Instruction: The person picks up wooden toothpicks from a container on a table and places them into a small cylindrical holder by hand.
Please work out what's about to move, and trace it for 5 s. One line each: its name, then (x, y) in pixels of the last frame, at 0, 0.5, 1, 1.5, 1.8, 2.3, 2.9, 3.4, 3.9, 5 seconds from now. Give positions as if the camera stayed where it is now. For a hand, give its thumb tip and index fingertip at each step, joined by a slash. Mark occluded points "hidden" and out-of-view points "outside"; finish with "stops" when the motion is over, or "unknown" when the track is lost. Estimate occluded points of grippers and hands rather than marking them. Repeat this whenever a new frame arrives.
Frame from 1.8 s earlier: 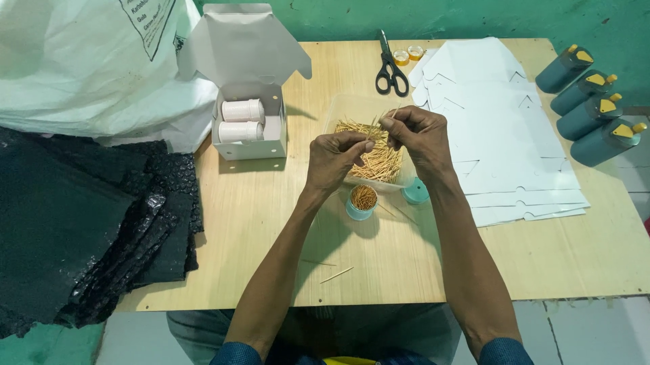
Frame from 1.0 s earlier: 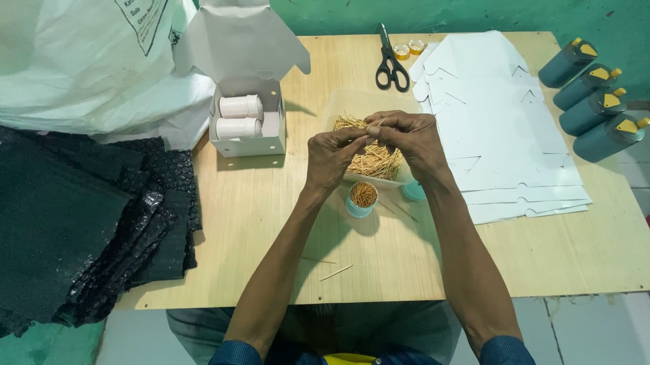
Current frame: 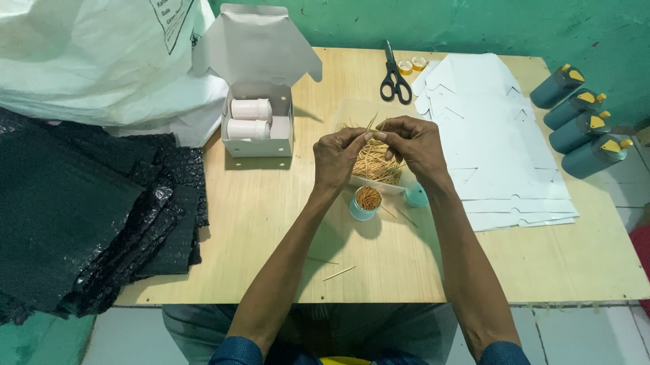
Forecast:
small bunch of wooden toothpicks: (371, 125) (373, 128) (370, 119) (368, 118) (371, 119) (370, 120) (375, 121) (372, 129) (375, 132) (380, 170)
left hand: (372, 130)/(373, 128) (375, 135)/(376, 130) (369, 131)/(370, 128) (369, 129)/(367, 126) (371, 130)/(370, 126) (371, 130)/(370, 126) (374, 132)/(373, 124) (373, 135)/(374, 126) (374, 142)/(371, 127) (370, 181)/(369, 160)
right hand: (380, 135)/(380, 127) (382, 121)/(380, 124) (381, 151)/(376, 150) (389, 132)/(388, 125) (373, 134)/(375, 130) (370, 132)/(371, 130) (377, 124)/(374, 118) (375, 126)/(376, 119) (383, 120)/(384, 109) (387, 158)/(388, 146)

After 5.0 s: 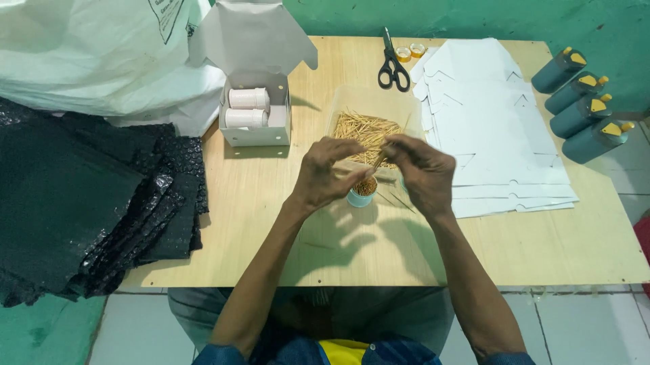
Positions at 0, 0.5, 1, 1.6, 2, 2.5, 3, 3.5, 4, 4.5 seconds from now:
small bunch of wooden toothpicks: (379, 160) (359, 186) hidden hidden hidden hidden hidden hidden hidden hidden
left hand: (369, 171)/(367, 150) (364, 194)/(355, 172) (367, 197)/(358, 169) (355, 181)/(350, 166) (357, 138)/(359, 138) (351, 118)/(355, 125) (333, 111)/(346, 115) (340, 114)/(347, 122) (351, 123)/(355, 121) (359, 126)/(357, 110)
right hand: (385, 148)/(386, 135) (365, 178)/(357, 175) (355, 201)/(354, 175) (388, 148)/(389, 138) (379, 148)/(372, 147) (366, 142)/(357, 139) (368, 125)/(355, 124) (367, 138)/(363, 131) (382, 124)/(374, 118) (372, 125)/(369, 110)

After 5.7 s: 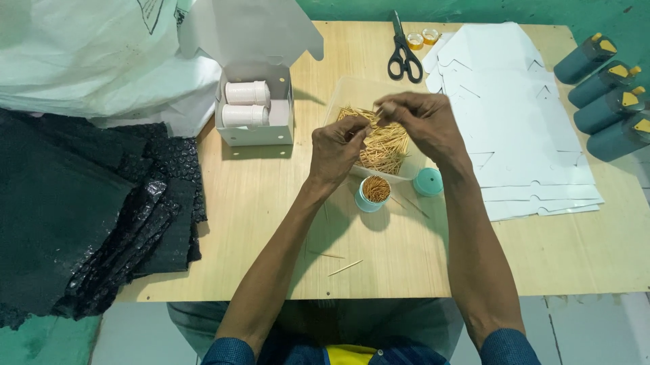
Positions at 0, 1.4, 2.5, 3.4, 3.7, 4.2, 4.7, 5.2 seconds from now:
small bunch of wooden toothpicks: (373, 122) (358, 102) (375, 109) (372, 108) (372, 101) stops
left hand: (366, 131)/(370, 124) (358, 110)/(359, 107) (370, 114)/(370, 108) (370, 112)/(372, 110) (366, 111)/(368, 111) (365, 109)/(365, 110) (364, 109)/(365, 110) (370, 112)/(368, 113)
right hand: (380, 106)/(375, 104) (385, 109)/(383, 103) (372, 107)/(374, 101) (375, 105)/(379, 100) (389, 128)/(382, 119) (394, 128)/(385, 122) (391, 115)/(389, 108) (383, 105)/(386, 100)

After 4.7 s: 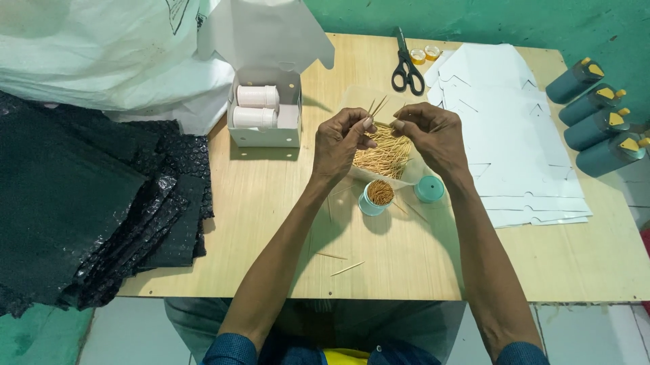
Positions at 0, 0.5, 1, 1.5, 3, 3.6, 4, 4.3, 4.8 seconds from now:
small bunch of wooden toothpicks: (376, 108) (379, 112) (383, 113) (378, 110) (380, 192) hidden hidden hidden hidden
left hand: (369, 118)/(370, 118) (374, 121)/(373, 121) (374, 122)/(374, 123) (374, 119)/(375, 116) (378, 120)/(381, 120) (373, 118)/(384, 122) (366, 119)/(379, 123) (361, 122)/(374, 127) (357, 118)/(373, 129)
right hand: (395, 124)/(393, 117) (388, 114)/(391, 110) (402, 102)/(400, 101) (384, 113)/(384, 109) (382, 191)/(382, 181) (375, 217)/(375, 187) (396, 190)/(397, 169) (400, 169)/(387, 167) (388, 137)/(375, 130)

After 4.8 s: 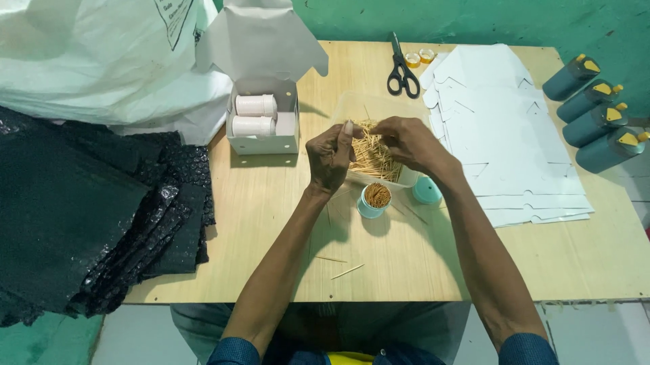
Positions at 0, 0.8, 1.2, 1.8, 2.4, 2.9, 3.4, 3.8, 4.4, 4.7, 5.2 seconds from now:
small bunch of wooden toothpicks: hidden hidden (379, 142) (379, 133) (367, 128) (364, 125) (370, 129) (372, 130) (374, 132) (373, 134) (367, 128)
left hand: (348, 123)/(364, 133) (335, 116)/(354, 129) (339, 117)/(355, 129) (365, 130)/(368, 131) (368, 132)/(370, 129) (365, 132)/(365, 128) (371, 139)/(372, 133) (371, 139)/(373, 134) (372, 142)/(372, 138) (371, 141)/(373, 139) (364, 141)/(366, 140)
right hand: (382, 140)/(369, 134) (371, 165)/(366, 163) (380, 145)/(373, 140) (385, 138)/(381, 130) (370, 147)/(367, 134) (377, 128)/(378, 124) (381, 124)/(381, 120) (382, 124)/(382, 120) (384, 126)/(385, 123) (388, 127)/(387, 124) (383, 134)/(379, 131)

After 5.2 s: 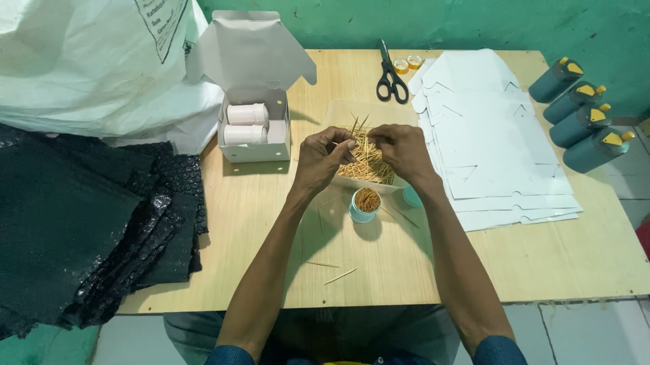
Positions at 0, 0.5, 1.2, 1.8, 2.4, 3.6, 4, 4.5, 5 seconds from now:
small bunch of wooden toothpicks: (356, 129) (356, 124) (354, 123) (354, 125) (353, 124) (375, 147) (368, 195) hidden hidden
left hand: (354, 142)/(355, 141) (352, 137)/(354, 137) (351, 136)/(353, 135) (350, 137)/(351, 135) (352, 134)/(351, 131) (361, 134)/(366, 128) (363, 136)/(368, 136) (349, 136)/(364, 129) (353, 130)/(362, 134)
right hand: (373, 135)/(368, 132) (363, 140)/(366, 144) (368, 137)/(363, 133) (368, 130)/(366, 125) (364, 128)/(367, 115) (377, 139)/(381, 133) (369, 189)/(366, 182) (371, 198)/(372, 196) (379, 198)/(373, 193)

